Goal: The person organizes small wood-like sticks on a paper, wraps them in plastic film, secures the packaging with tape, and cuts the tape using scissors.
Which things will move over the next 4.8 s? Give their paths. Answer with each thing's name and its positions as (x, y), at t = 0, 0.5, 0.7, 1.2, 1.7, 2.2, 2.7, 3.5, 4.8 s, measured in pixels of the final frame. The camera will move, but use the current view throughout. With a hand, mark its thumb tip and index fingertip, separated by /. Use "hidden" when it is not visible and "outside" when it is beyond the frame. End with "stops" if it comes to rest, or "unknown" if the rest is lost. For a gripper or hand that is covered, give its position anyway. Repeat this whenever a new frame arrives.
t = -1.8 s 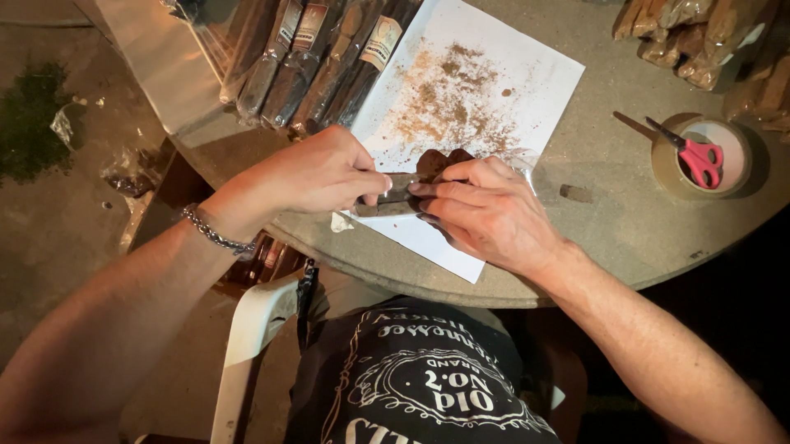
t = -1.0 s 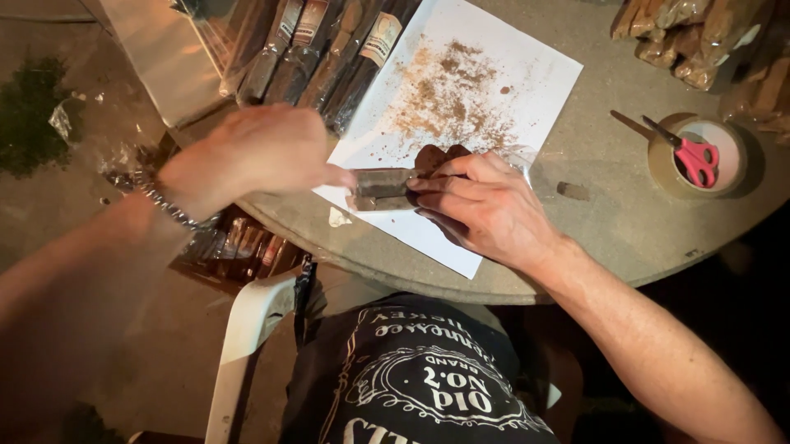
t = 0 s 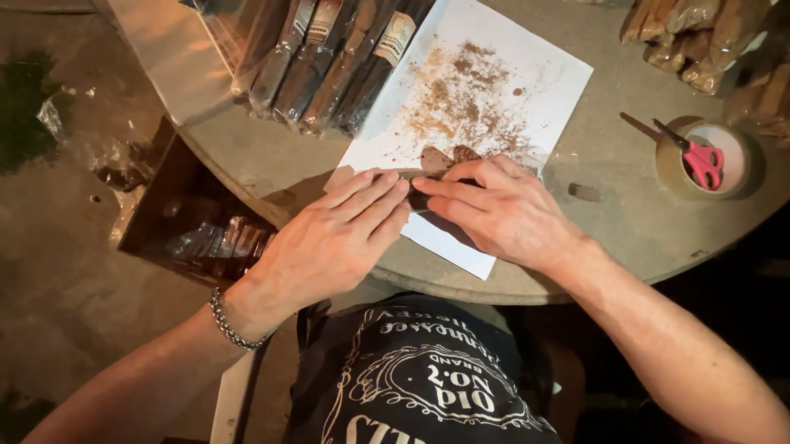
unlabeled clear packet of brown and black sticks: (417, 192) (423, 190) (427, 188) (466, 183) (471, 178) (486, 180) (468, 177) (454, 182) (445, 177)
left hand: (390, 230)/(405, 204) (390, 232)/(392, 207) (399, 212)/(403, 195) (460, 171)/(479, 131) (456, 157)/(489, 135) (467, 158)/(494, 154) (446, 155)/(481, 137) (469, 194)/(524, 162) (490, 207)/(518, 178)
right hand: (443, 204)/(429, 199) (447, 212)/(432, 193) (509, 187)/(511, 154) (519, 174)/(521, 146) (558, 156)/(560, 145) (546, 180)/(533, 141) (556, 156)/(557, 152) (583, 145)/(574, 153) (584, 200)/(540, 168)

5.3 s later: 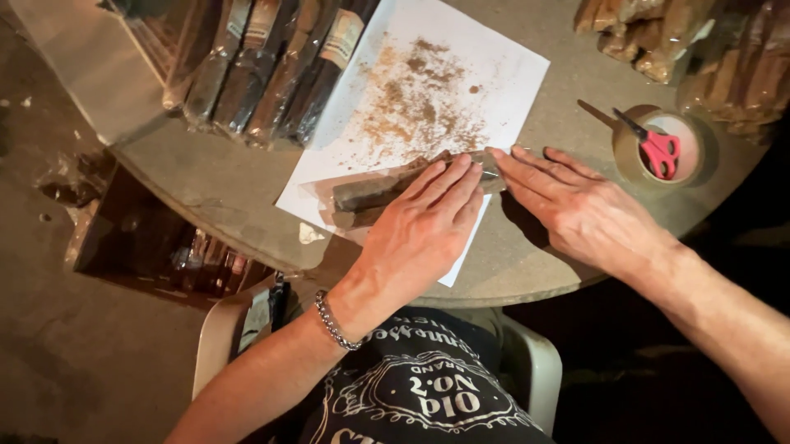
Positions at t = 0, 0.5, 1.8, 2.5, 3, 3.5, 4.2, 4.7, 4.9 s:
left hand: (456, 215)/(480, 186) (451, 213)/(480, 189) (453, 209)/(480, 189) (460, 207)/(487, 190) (448, 206)/(501, 163) (434, 205)/(496, 157) (478, 259)/(498, 257) (191, 247)/(218, 265) (264, 277)/(285, 293)
right hand: (560, 208)/(503, 175) (524, 146)/(533, 136) (503, 171)/(506, 173) (488, 180)/(505, 122) (481, 184)/(530, 100) (515, 194)/(493, 182) (496, 210)/(486, 186) stops

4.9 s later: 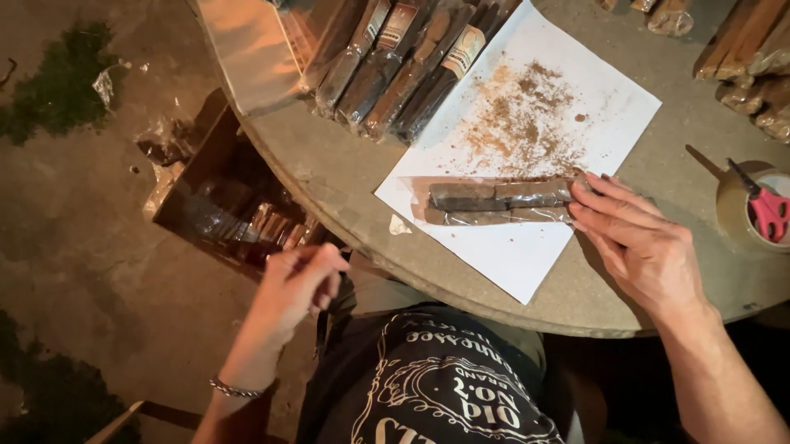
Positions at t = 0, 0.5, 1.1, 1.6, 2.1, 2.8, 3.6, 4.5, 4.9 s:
unlabeled clear packet of brown and black sticks: (500, 200) (502, 201) (501, 199) (515, 202) (517, 203) (514, 206) (510, 201) stops
small strip of clear tape: hidden (380, 247) (477, 213) (566, 182) (571, 185) (564, 189) hidden hidden hidden
left hand: (333, 254)/(348, 273) (363, 267)/(371, 277) (506, 257)/(500, 268) (563, 192)/(538, 204) (559, 190)/(531, 207) (556, 196)/(513, 176) (536, 207)/(594, 191) (513, 209)/(604, 194) (482, 203)/(558, 178)
right hand: (571, 231)/(569, 212) (570, 229)/(568, 211) (573, 229)/(568, 207) (581, 221)/(568, 214) (580, 221)/(568, 215) (575, 221)/(565, 212) (576, 223)/(570, 211) (579, 227)/(587, 218) (576, 229)/(579, 214)

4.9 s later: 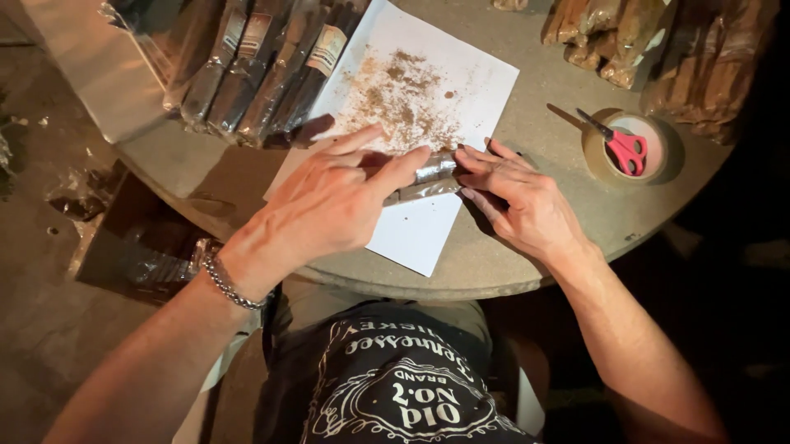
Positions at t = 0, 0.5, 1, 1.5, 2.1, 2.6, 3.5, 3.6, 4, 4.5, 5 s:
unlabeled clear packet of brown and black sticks: (393, 185) (392, 181) (391, 182) (422, 173) (445, 193) (480, 166) (467, 155) stops
left hand: (370, 189)/(430, 151) (422, 204)/(441, 157) (381, 188)/(444, 155) (412, 169)/(426, 109) (435, 250)/(423, 172) (391, 301)/(358, 203) (382, 299)/(388, 263) (473, 348)/(491, 280) (331, 212)/(324, 194) (330, 199)/(293, 144) (109, 147)/(141, 197)
right hand: (462, 196)/(462, 182) (463, 194)/(462, 183) (461, 197)/(458, 172) (501, 167)/(519, 85) (470, 136)/(475, 96) (501, 103)/(492, 71) (537, 246)/(411, 235) (589, 225)/(421, 209) (541, 258)/(545, 229) (530, 233)/(538, 219) (526, 225)/(524, 223)

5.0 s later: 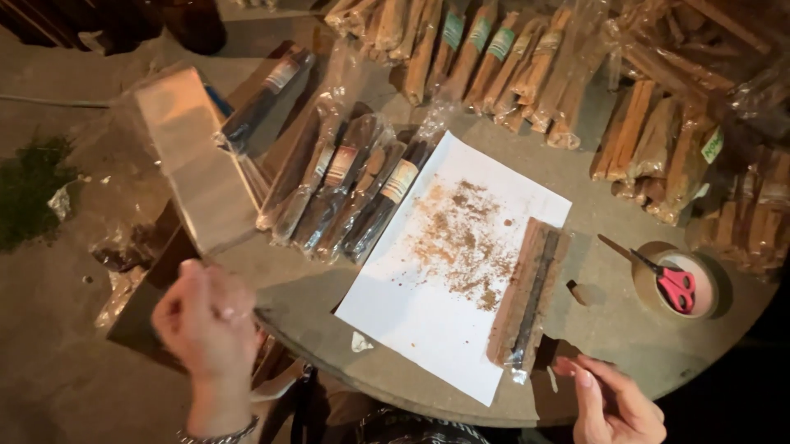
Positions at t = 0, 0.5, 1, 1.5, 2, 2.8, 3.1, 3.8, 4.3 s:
unlabeled clear packet of brown and black sticks: (535, 296) (535, 296) (530, 293) (542, 273) (58, 139) (210, 83) (233, 63) (238, 83) (238, 83)
labeled clear packet of dark sticks: (311, 176) (311, 176) (311, 176) (311, 176) (311, 176) (311, 176) (311, 176) (312, 165) (320, 128)
left hand: (208, 272)/(228, 318) (520, 283)/(524, 251) (581, 239)/(568, 207) (547, 276)/(535, 254) (65, 114)/(54, 108) (244, 52)/(249, 60) (271, 77)/(256, 99) (319, 173)/(288, 177) (311, 173)/(298, 160)
right hand: (583, 361)/(580, 357) (501, 373)/(557, 315) (502, 366)/(570, 306) (512, 373)/(592, 308) (520, 365)/(588, 310) (532, 349)/(582, 313) (532, 345)/(578, 310) (534, 351)/(578, 317) (554, 357)/(594, 314)

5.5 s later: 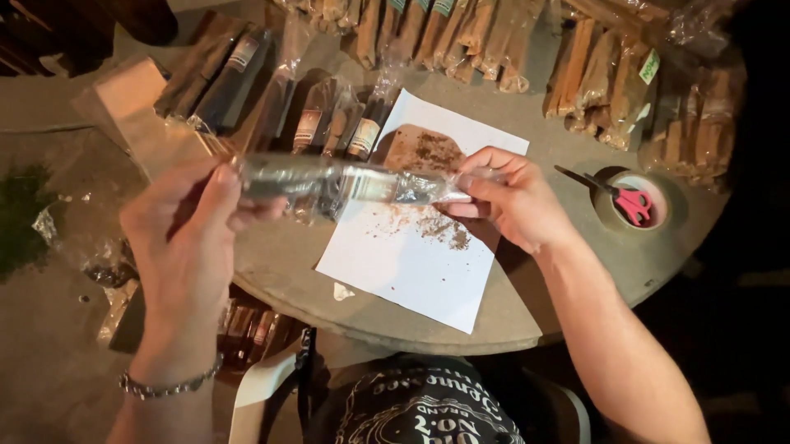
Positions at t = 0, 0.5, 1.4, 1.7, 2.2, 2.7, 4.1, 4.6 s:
labeled clear packet of dark sticks: (346, 185) (379, 150) (368, 165) (360, 146) (374, 173) (383, 166) (367, 255) (370, 256)
left hand: (234, 175)/(255, 165) (298, 44)/(306, 90) (299, 99)/(293, 102) (293, 37)/(282, 74) (301, 41)/(300, 67) (311, 59)/(316, 79) (267, 262)/(260, 258) (272, 273)/(273, 266)
right hand: (460, 185)/(458, 178) (444, 222)/(434, 194) (450, 213)/(435, 200) (440, 229)/(425, 215) (440, 262)/(406, 219) (401, 196)/(392, 199) (490, 266)/(490, 236) (479, 263)/(487, 234)

